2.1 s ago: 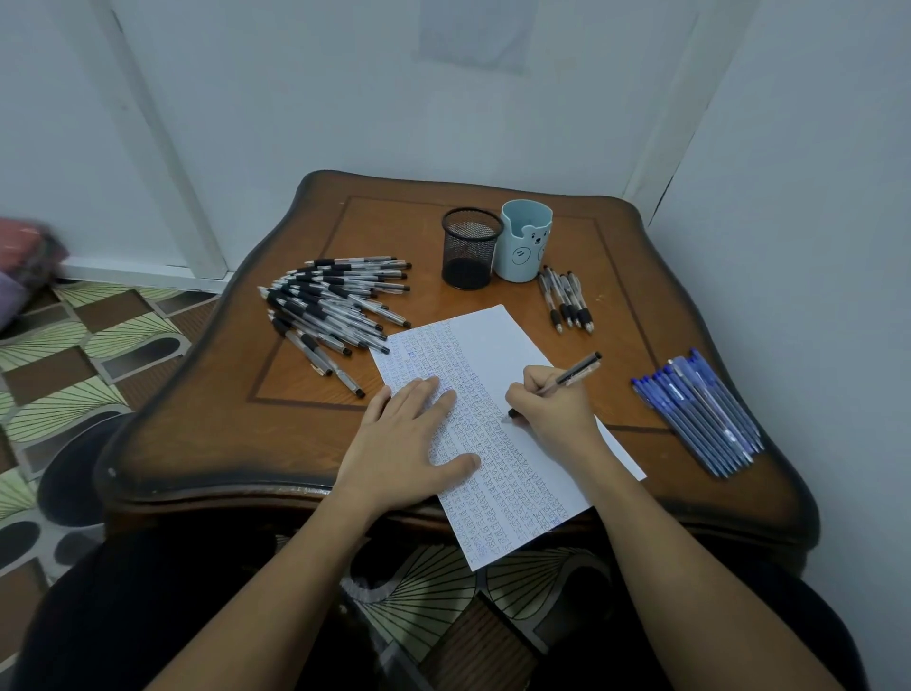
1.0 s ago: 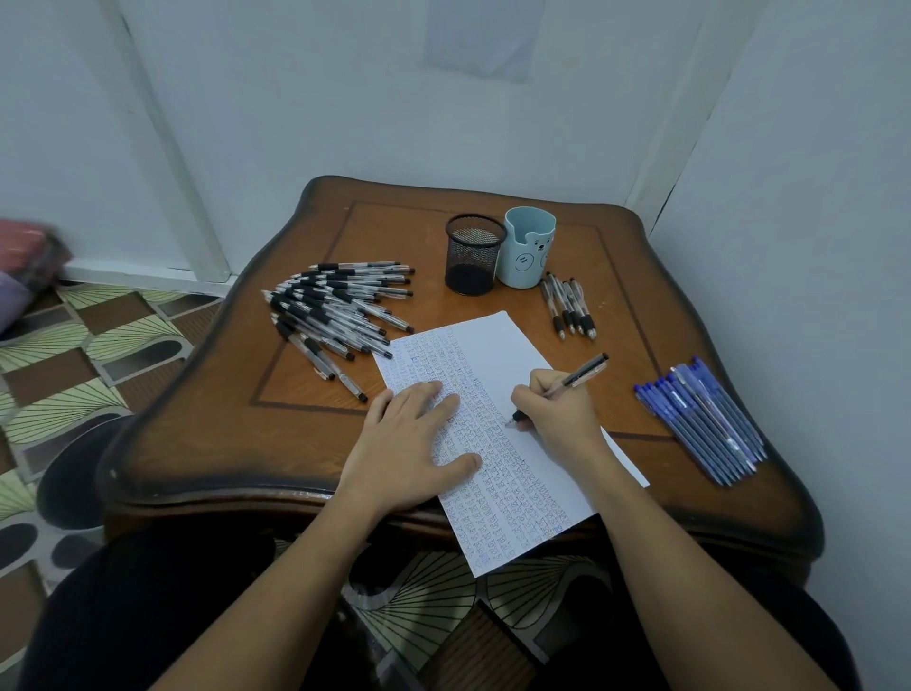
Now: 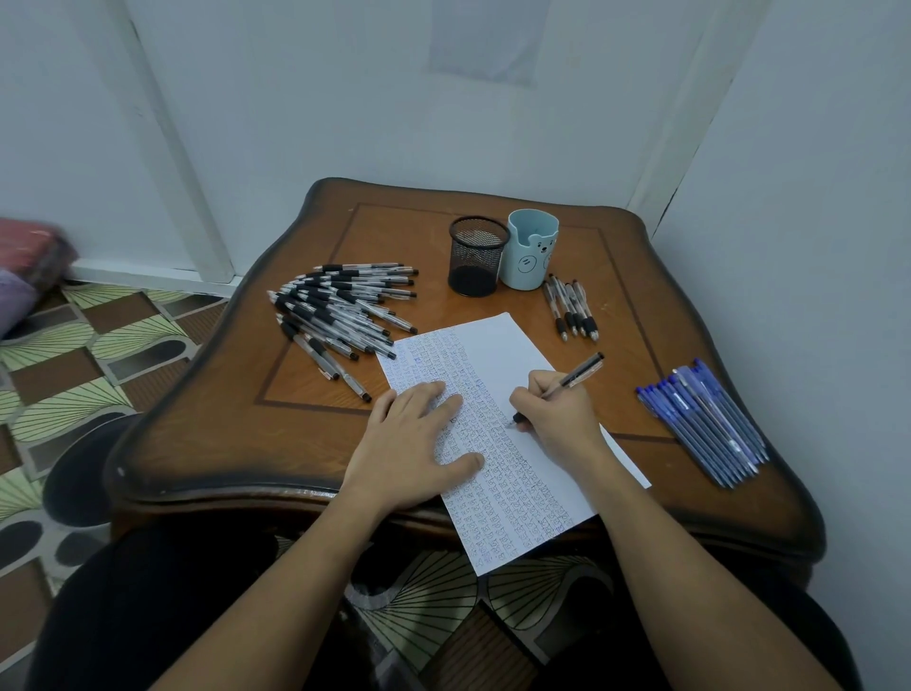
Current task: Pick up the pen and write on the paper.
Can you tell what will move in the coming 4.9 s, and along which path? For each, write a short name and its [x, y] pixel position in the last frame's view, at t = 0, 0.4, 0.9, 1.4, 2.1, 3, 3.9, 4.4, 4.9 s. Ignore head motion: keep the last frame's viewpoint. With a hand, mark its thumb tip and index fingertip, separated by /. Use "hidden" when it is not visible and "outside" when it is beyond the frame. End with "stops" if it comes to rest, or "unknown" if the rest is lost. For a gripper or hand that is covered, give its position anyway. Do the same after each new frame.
clear pen with black grip: [559, 388] [563, 386] [561, 386] [564, 386] [563, 385] [556, 379] [509, 387] [324, 367] hidden
left hand: [479, 453]/[463, 388] [479, 451]/[463, 388] [478, 451]/[462, 387] [479, 451]/[463, 388] [479, 451]/[463, 388] [479, 451]/[462, 389] [463, 430]/[440, 366] [246, 400]/[220, 342] outside
right hand: [514, 395]/[543, 408] [518, 394]/[543, 409] [518, 396]/[547, 411] [521, 396]/[548, 409] [519, 395]/[547, 409] [562, 344]/[535, 353] [500, 388]/[491, 343] [306, 360]/[282, 323] [37, 393]/[57, 350]

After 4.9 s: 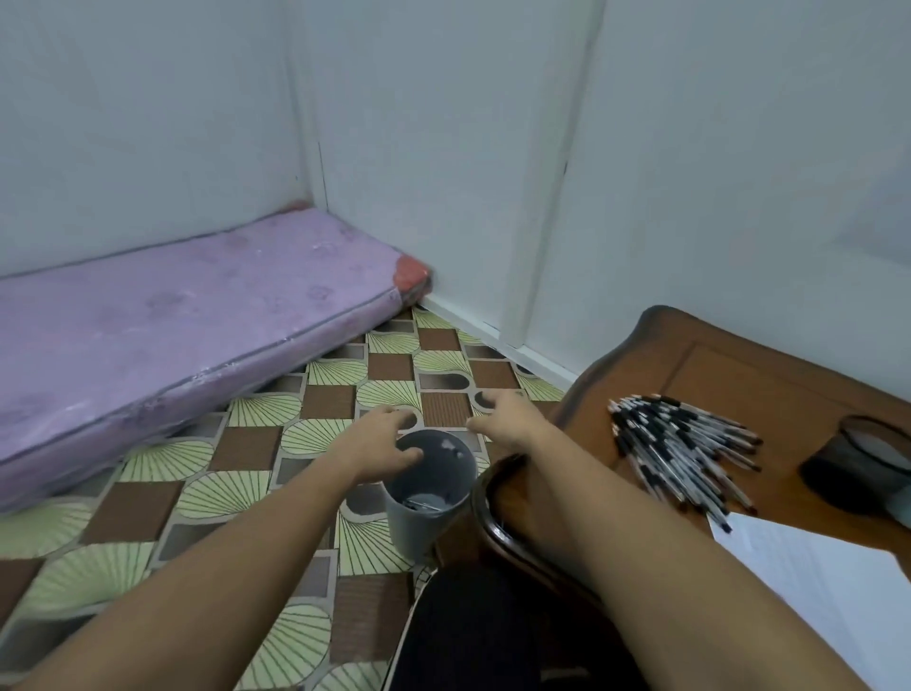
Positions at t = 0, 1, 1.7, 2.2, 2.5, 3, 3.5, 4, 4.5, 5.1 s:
clear pen with black grip: hidden [668, 499] outside outside outside outside outside outside stops
left hand: [426, 449]/[416, 412] [665, 569]/[638, 501] [817, 679]/[783, 589] outside/[794, 598] outside/[796, 598] outside/[797, 602] stops
right hand: [466, 420]/[477, 390] [683, 545]/[688, 541] outside outside outside outside outside outside outside outside

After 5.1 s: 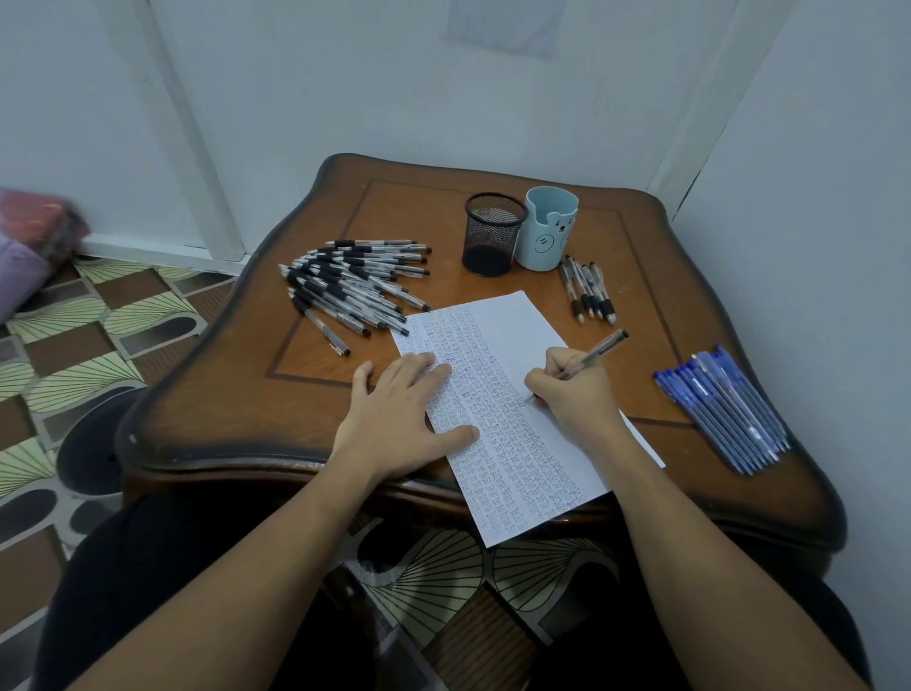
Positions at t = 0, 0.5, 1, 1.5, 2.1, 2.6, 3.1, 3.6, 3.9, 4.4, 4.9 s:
clear pen with black grip: [578, 365] [576, 365] [585, 353] [572, 347] [618, 283] [610, 284] stops
clear pen with black grip: [397, 292] [397, 292] [397, 292] [397, 292] [397, 292] [397, 292] [395, 290] [554, 307] [583, 370] [572, 343] [590, 367]
left hand: [475, 425]/[452, 361] [474, 427]/[451, 361] [474, 426]/[451, 361] [475, 424]/[452, 360] [473, 412]/[448, 349] [475, 411]/[439, 344] [459, 399]/[434, 344] stops
right hand: [529, 378]/[561, 387] [530, 376]/[558, 388] [593, 316]/[558, 335] [566, 343]/[540, 326] [612, 277]/[623, 271] [606, 286]/[610, 274] [418, 299]/[420, 299] [582, 250]/[574, 243] [577, 293]/[586, 307] [627, 314]/[562, 327] [522, 359]/[541, 367]

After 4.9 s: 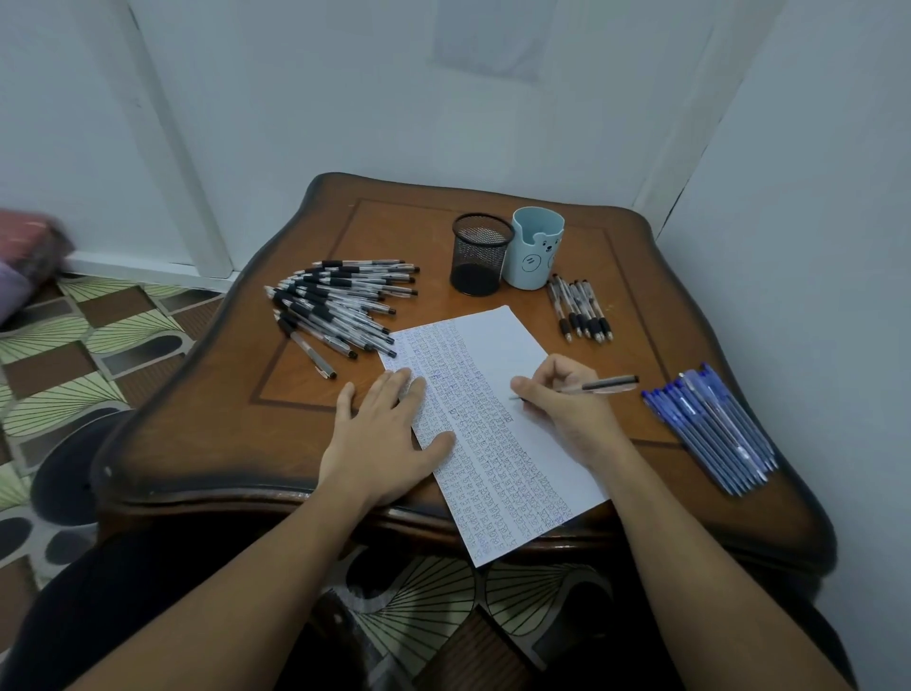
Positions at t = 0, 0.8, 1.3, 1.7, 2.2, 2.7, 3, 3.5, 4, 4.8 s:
clear pen with black grip: [578, 389] [566, 388] [571, 386] [570, 386] [569, 388] [570, 386] [568, 386] [574, 370] [562, 360] [601, 310]
right hand: [510, 382]/[529, 390] [513, 400]/[544, 410] [519, 396]/[549, 407] [519, 398]/[548, 408] [519, 401]/[549, 409] [521, 397]/[552, 406] [520, 396]/[548, 407] [581, 337]/[550, 344] [558, 350]/[542, 330] [433, 317]/[424, 316]

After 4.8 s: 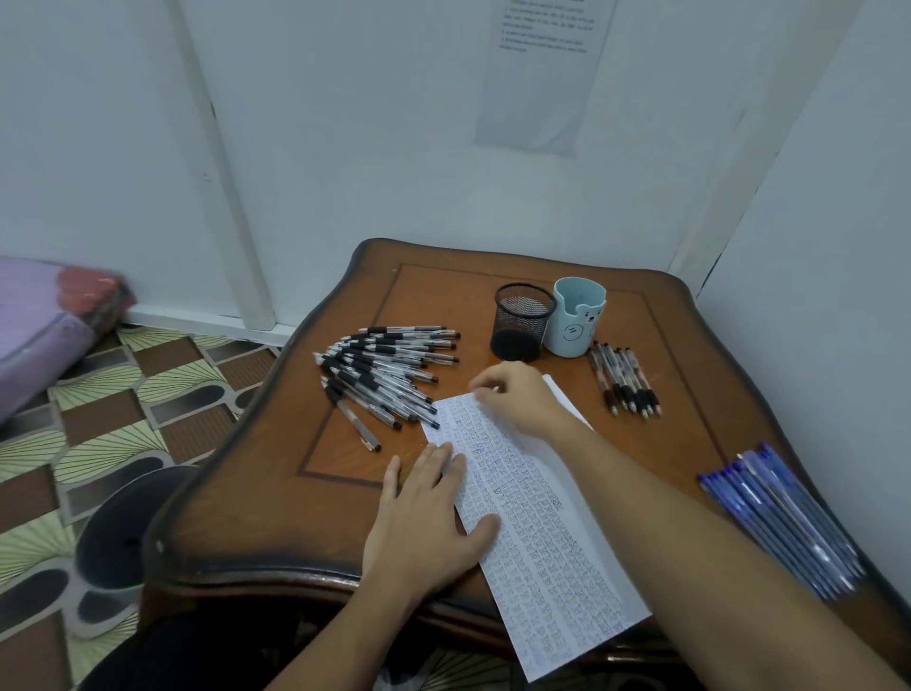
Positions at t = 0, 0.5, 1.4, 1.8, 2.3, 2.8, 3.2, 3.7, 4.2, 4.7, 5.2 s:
clear pen with black grip: hidden [422, 377] [627, 418] [634, 472] [618, 473] [621, 471] [620, 472] [622, 472] [624, 472] [626, 469] [631, 455]
right hand: [476, 388]/[467, 387] [446, 373]/[444, 380] [666, 373]/[602, 392] [577, 445]/[581, 466] [561, 484]/[598, 496] [565, 485]/[604, 493] [566, 485]/[606, 493] [566, 483]/[606, 495] [569, 482]/[610, 495] [571, 476]/[607, 491] [638, 419]/[598, 427]

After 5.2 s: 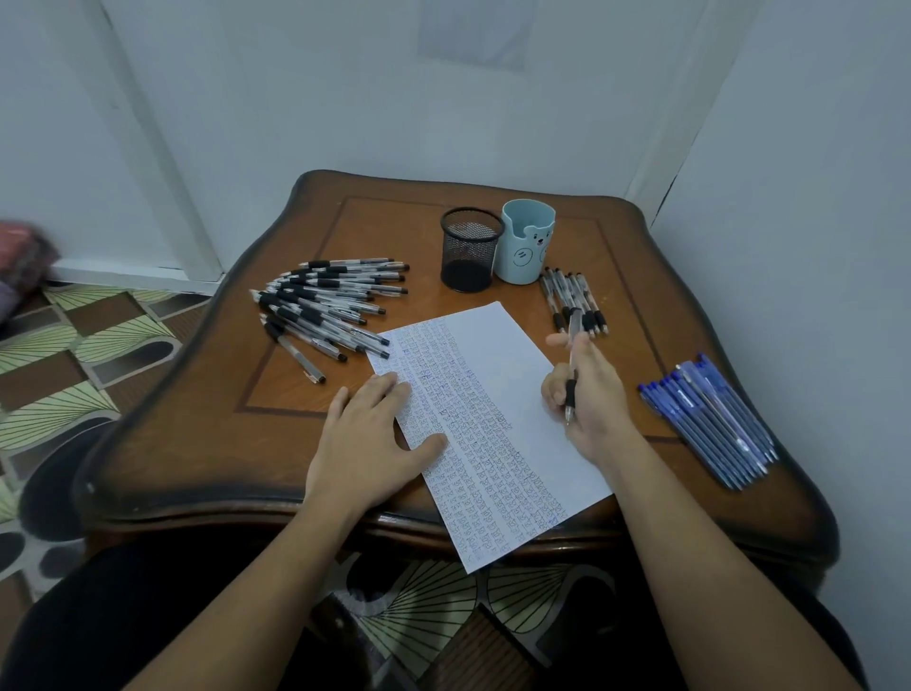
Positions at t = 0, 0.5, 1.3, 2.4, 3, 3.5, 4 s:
clear pen with black grip: [572, 368] [567, 338] [592, 302] stops
clear pen with black grip: hidden hidden hidden [531, 323] [534, 345] [534, 372] [528, 373]
left hand: [443, 434]/[410, 376] [441, 430]/[410, 375] [431, 437]/[403, 368] [395, 436]/[372, 372] stops
right hand: [581, 333]/[543, 344] [557, 330]/[544, 324] [517, 308]/[507, 303] [553, 265]/[538, 258] [560, 302]/[500, 335] [477, 384]/[507, 393] [479, 394]/[512, 397]

